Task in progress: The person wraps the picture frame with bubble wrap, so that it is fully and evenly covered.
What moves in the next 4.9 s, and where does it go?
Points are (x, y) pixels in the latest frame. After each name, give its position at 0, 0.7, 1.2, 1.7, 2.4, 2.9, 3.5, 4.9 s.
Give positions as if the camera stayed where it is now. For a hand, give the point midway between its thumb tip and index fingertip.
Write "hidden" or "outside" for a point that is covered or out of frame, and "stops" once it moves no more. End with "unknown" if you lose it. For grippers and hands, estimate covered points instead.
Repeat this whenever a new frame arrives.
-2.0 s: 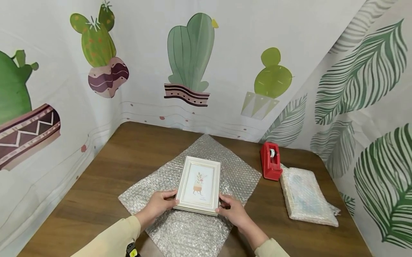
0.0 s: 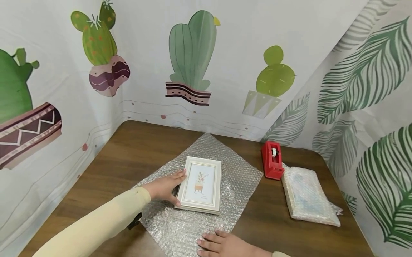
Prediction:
clear bubble wrap sheet: (195, 214) (195, 214) (194, 202) (197, 192) (198, 192) (198, 190) (200, 188) (201, 185)
right hand: outside outside (202, 203) (205, 179) (205, 182) (205, 181) (203, 180) (228, 147)

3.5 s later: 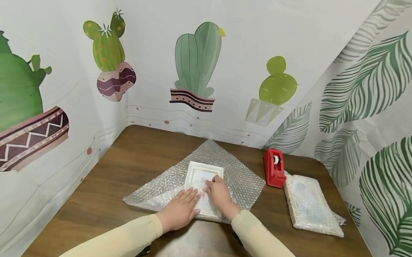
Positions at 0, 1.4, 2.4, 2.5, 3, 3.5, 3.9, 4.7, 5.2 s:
right hand: (206, 186) (230, 153) (214, 158) (217, 155) (215, 161) (212, 173) (210, 180) (209, 189) (209, 191)

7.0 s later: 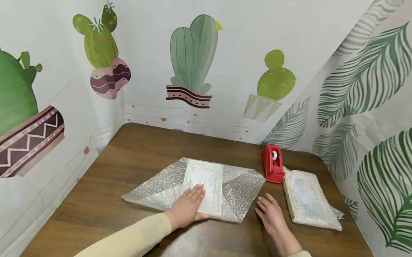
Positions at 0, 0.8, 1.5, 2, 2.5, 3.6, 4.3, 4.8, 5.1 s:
right hand: (264, 196) (247, 173) (251, 163) (235, 157) (209, 160) (207, 172) (207, 176) stops

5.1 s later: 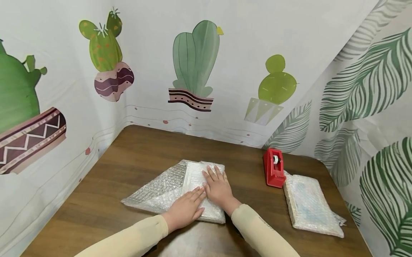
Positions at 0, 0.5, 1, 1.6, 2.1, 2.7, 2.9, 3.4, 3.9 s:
clear bubble wrap sheet: (195, 190) (193, 191) (192, 191) (193, 190) (196, 190) (202, 190) stops
left hand: (205, 203) (170, 216) (170, 215) (171, 199) (175, 190) (191, 196) (196, 198) (197, 206) (200, 208)

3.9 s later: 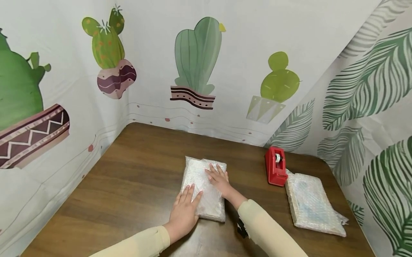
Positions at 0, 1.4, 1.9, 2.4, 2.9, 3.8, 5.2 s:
left hand: (200, 205) (207, 208) (205, 207) (202, 196) (203, 198) stops
right hand: (207, 174) (204, 177) (199, 182) (200, 183) (201, 182) (205, 195) (290, 170)

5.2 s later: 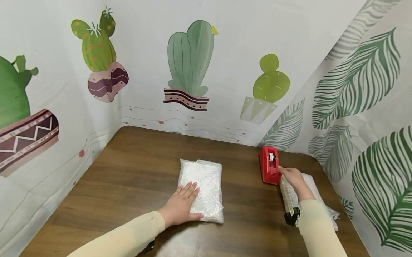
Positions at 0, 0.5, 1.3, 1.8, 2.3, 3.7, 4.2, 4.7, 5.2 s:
strip of clear tape: hidden hidden (274, 165) (279, 156) (285, 146) (287, 163) (282, 182) (275, 189) (274, 190)

